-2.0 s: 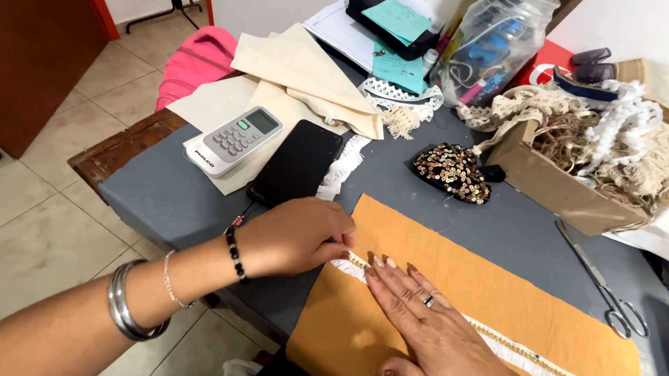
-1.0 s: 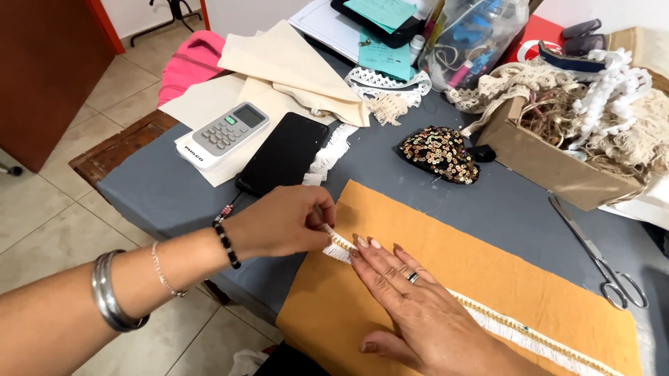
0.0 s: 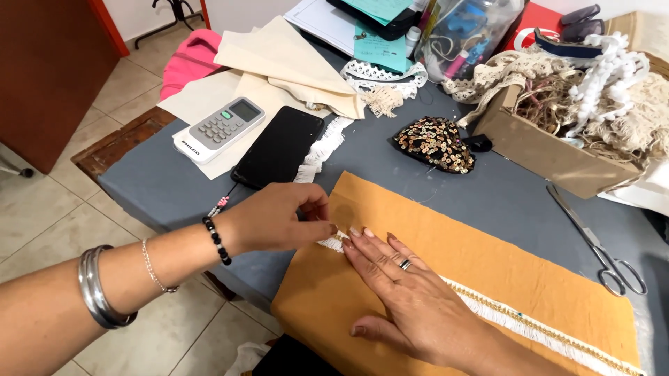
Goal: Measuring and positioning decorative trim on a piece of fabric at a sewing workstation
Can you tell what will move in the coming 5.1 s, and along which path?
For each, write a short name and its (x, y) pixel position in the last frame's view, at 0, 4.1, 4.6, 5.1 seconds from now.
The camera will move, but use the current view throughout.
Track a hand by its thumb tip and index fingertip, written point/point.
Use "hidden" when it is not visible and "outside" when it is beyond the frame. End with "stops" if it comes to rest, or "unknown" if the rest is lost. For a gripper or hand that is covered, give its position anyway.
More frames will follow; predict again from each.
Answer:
white fringe trim with gold braid: (465, 296) (408, 271) (433, 278) (438, 281)
left hand: (331, 231)/(323, 227) (320, 219)/(315, 220) (312, 230)/(308, 226) (311, 221)/(310, 224)
right hand: (349, 328)/(348, 245) (430, 323)/(416, 269) (326, 288)/(322, 218) (325, 289)/(326, 218)

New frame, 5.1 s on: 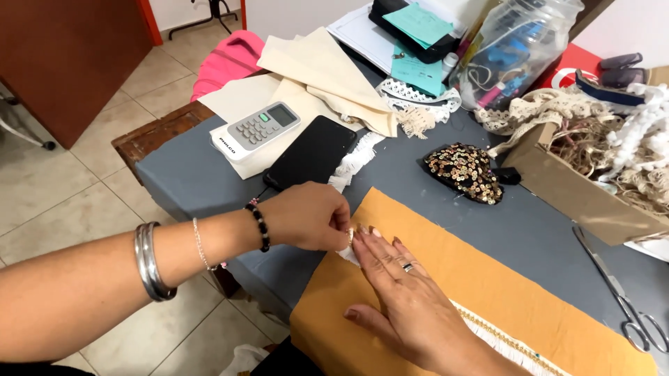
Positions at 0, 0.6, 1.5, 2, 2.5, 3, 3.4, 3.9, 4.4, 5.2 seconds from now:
white fringe trim with gold braid: (467, 319) (484, 329) (481, 327) (478, 324) (480, 328) (487, 333) (495, 338) (494, 341) (488, 335) (486, 335)
left hand: (340, 238)/(337, 241) (336, 239)/(327, 241) (328, 237)/(326, 242) (323, 239)/(324, 237) (337, 237)/(339, 243) (334, 240)/(336, 239) (334, 241)/(329, 243) (333, 243)/(336, 239) (332, 236)/(332, 239) (327, 235)/(336, 236)

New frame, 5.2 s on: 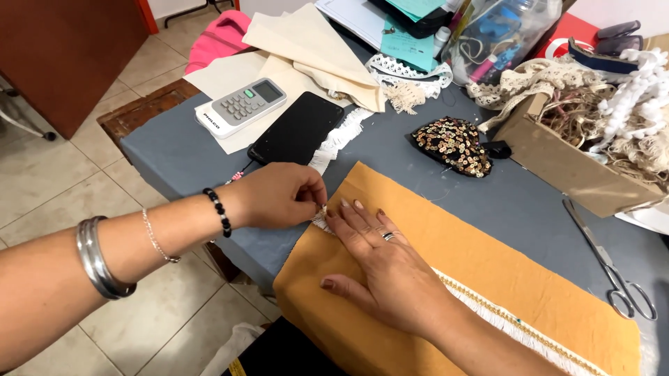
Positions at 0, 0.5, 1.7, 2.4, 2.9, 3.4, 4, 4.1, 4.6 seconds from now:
white fringe trim with gold braid: (456, 290) (454, 292) (464, 307) stops
left hand: (310, 207)/(320, 208) (317, 210)/(319, 213) (333, 274)/(347, 225) (325, 245)/(337, 203) (330, 263)/(326, 219) (339, 270)/(333, 222) (359, 293)/(351, 229) (374, 306)/(365, 235) (378, 307)/(366, 240)
right hand: (324, 280)/(330, 212) (323, 283)/(330, 211) (339, 278)/(338, 223) (283, 261)/(263, 199) (332, 277)/(344, 198) (374, 312)/(375, 233) (365, 311)/(370, 237) (363, 311)/(372, 235) (365, 319)/(378, 235)

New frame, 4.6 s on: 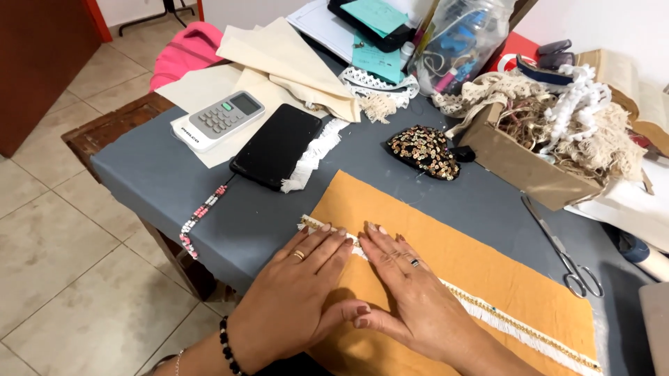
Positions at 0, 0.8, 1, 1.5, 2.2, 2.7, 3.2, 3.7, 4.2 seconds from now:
left hand: (367, 306)/(351, 243) (367, 305)/(351, 243) (368, 307)/(351, 243) (366, 309)/(357, 254) (366, 307)/(349, 251) (366, 313)/(356, 255) stops
right hand: (355, 319)/(362, 238) (354, 320)/(366, 236) (352, 321)/(365, 244) (372, 332)/(366, 255) (363, 323)/(354, 251) (387, 327)/(382, 269) (387, 330)/(379, 269) (393, 322)/(384, 266) (498, 304)/(487, 264)

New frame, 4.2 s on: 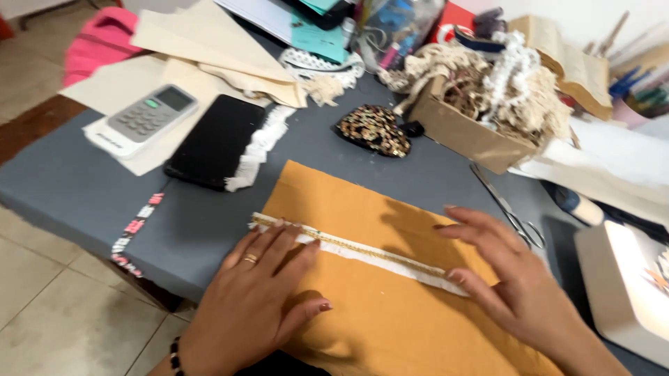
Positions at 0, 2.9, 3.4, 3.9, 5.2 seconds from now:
yellow measuring tape: hidden hidden hidden (391, 281) (380, 267)

